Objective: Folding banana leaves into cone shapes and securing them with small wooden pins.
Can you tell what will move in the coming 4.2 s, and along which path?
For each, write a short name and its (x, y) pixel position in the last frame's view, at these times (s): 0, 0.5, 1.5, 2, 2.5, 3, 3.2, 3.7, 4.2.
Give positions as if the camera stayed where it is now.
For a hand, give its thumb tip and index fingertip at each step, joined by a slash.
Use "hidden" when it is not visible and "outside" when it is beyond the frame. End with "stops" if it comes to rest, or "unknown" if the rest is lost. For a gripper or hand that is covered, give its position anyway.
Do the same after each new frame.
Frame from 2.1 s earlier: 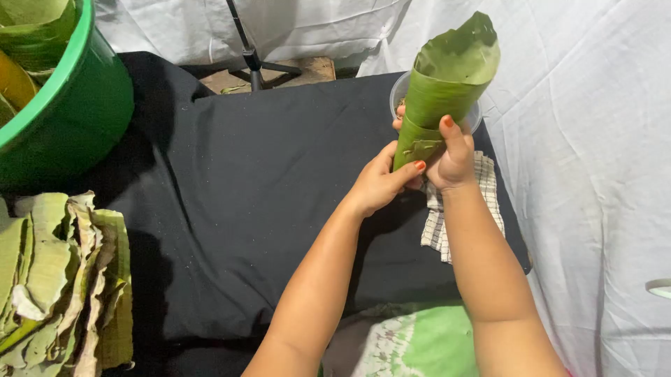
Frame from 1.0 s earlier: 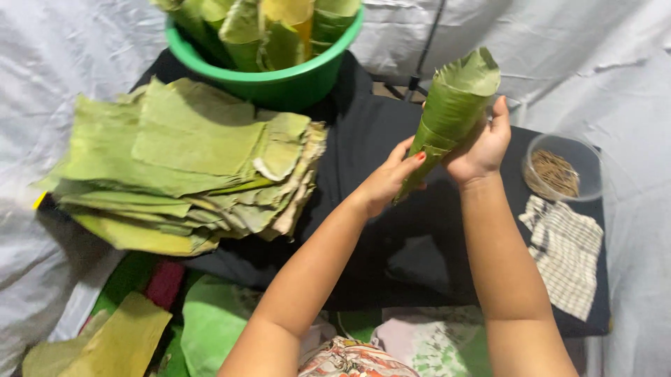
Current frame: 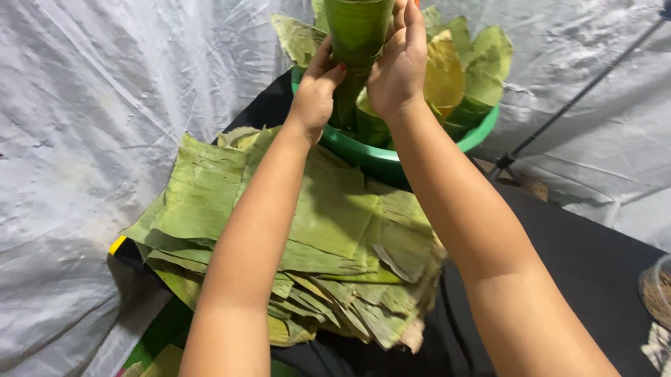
rolled banana leaf cone: (356, 37) (338, 46) (333, 89) stops
flat cut banana leaf piece: (320, 201) (320, 201) (320, 201) (320, 201) (310, 192) (335, 212) (369, 233) (547, 304) (591, 352)
left hand: (342, 71)/(343, 30) (334, 91)/(302, 35) (298, 107)/(271, 51) (255, 168)/(248, 157) (255, 188)/(251, 180) (266, 190)/(265, 182) (291, 201)/(292, 194) (413, 251)/(414, 236) (473, 311)/(477, 302)
right hand: (413, 7)/outside (360, 47)/(371, 12) (400, 61)/(407, 32) (350, 233)/(345, 216) (362, 224)/(369, 212) (389, 217)/(392, 203) (421, 227)/(417, 210) (551, 311)/(562, 298) outside/(609, 373)

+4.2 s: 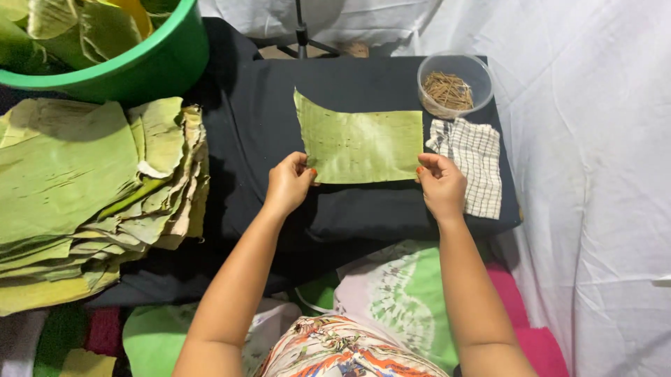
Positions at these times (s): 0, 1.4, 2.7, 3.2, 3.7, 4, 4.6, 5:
flat cut banana leaf piece: (362, 146) (362, 155) stops
white checkered cloth: (470, 164) (373, 161) (418, 131) (379, 152) (410, 138) (396, 130) (375, 151) (415, 149)
left hand: (314, 175)/(314, 166) (325, 171)/(328, 161) (324, 175)/(332, 169) (323, 177)/(331, 173) (324, 177)/(330, 174) stops
right hand: (420, 169)/(421, 158) (360, 175)/(357, 153) (425, 127)/(416, 120) (352, 169)/(345, 149) (406, 138)/(397, 127) (399, 150)/(390, 129) (354, 158)/(366, 131) (414, 150)/(413, 138)

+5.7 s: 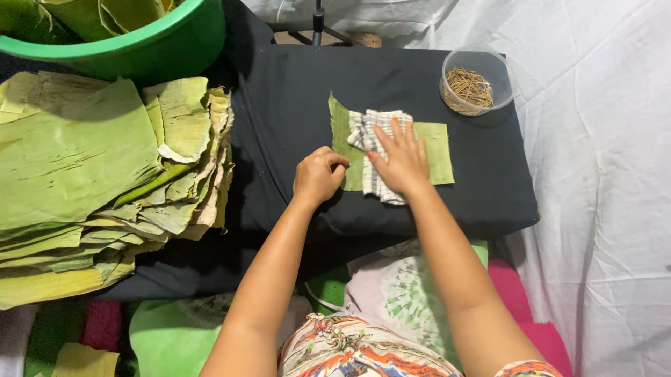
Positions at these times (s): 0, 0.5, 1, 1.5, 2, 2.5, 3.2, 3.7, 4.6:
white checkered cloth: (384, 152) (434, 152) (393, 156) (396, 159) (389, 148) (330, 129) (385, 146) (332, 128) (391, 143)
left hand: (339, 171)/(345, 168) (339, 171)/(345, 169) (339, 172)/(345, 170) (337, 168)/(338, 162) (437, 182)/(431, 157) (369, 151)/(366, 139) (429, 186)/(425, 160) (360, 150)/(361, 127) (425, 184)/(425, 158)
right hand: (370, 154)/(375, 129) (444, 140)/(447, 143) (397, 151)/(400, 141) (446, 164)/(450, 147) (447, 167)/(443, 153) (446, 168)/(442, 155) (448, 168)/(443, 155) (447, 169)/(442, 157) (448, 169)/(442, 162)

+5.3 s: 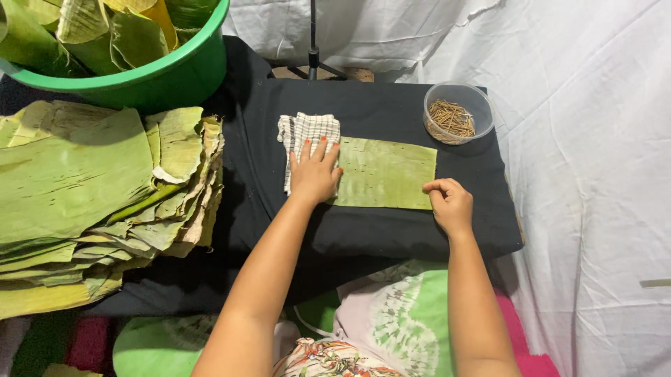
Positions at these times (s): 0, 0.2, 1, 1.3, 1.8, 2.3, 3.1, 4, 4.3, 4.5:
flat cut banana leaf piece: (377, 173) (376, 175) (388, 176) (393, 178) (381, 180) (371, 166) (370, 168) (369, 167) (368, 167) (376, 168)
white checkered cloth: (309, 149) (296, 144) (269, 166) (269, 166) (269, 166) (269, 166) (269, 166) (275, 160) (297, 140) (351, 149)
left hand: (339, 170)/(337, 147) (312, 159)/(320, 142) (327, 194)/(343, 185) (345, 200)/(353, 193) (330, 195)/(336, 190) (314, 164)/(311, 152) (310, 175)/(310, 162) (273, 172)/(260, 168) (313, 138)/(299, 127) (352, 159)/(341, 150)
right hand: (433, 193)/(425, 190) (436, 193)/(424, 187) (453, 198)/(437, 185) (452, 201)/(444, 187) (443, 198)/(441, 189) (428, 161)/(426, 160) (419, 184)/(423, 163) (420, 183)/(420, 172) stops

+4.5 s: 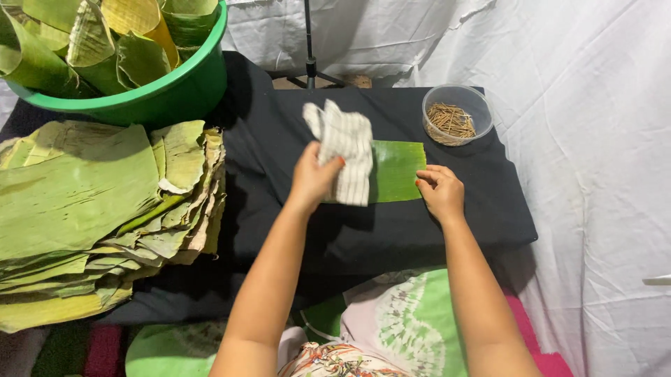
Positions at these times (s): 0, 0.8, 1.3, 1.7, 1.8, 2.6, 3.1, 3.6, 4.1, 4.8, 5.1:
white checkered cloth: (344, 152) (357, 159) (317, 151) (334, 149) (366, 176) (332, 169) (325, 159) (354, 161) (313, 150) (363, 170) (320, 158)
left hand: (348, 162)/(337, 154) (393, 184)/(386, 158) (338, 164)/(331, 148) (353, 163)/(350, 149) (394, 191)/(390, 169) (365, 184)/(357, 162) (343, 157)/(337, 149) (387, 180)/(388, 160) (335, 164)/(336, 145) (387, 191)/(379, 166) (334, 170)/(332, 156)

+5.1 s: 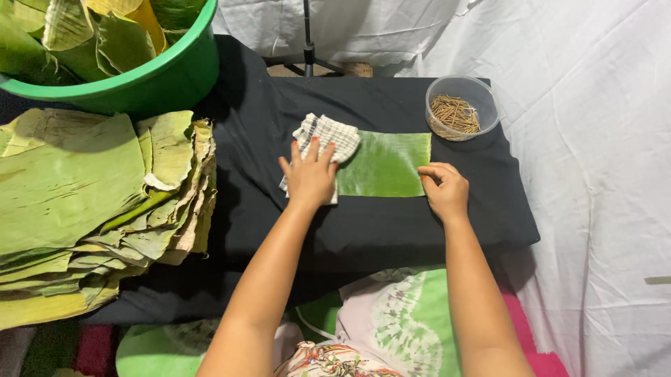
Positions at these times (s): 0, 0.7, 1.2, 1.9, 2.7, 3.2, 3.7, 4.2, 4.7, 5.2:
white checkered cloth: (321, 153) (376, 169) (368, 174) (410, 165) (348, 167) (387, 155) (378, 154) (353, 162) (404, 160) (350, 169)
left hand: (335, 164)/(333, 150) (386, 166)/(373, 152) (320, 178)/(318, 159) (320, 179)/(319, 160) (318, 178)/(317, 163) (319, 178)/(318, 160) (318, 178)/(317, 161) (317, 177)/(316, 160) (318, 179)/(316, 159) (318, 179)/(315, 166)
right hand: (425, 180)/(419, 171) (424, 181)/(418, 170) (378, 175)/(392, 154) (389, 173)/(388, 155) (335, 186)/(338, 162) (378, 166)/(373, 149) (388, 164)/(379, 145) (340, 177)/(340, 154) (402, 165)/(395, 151) (330, 185)/(330, 161)

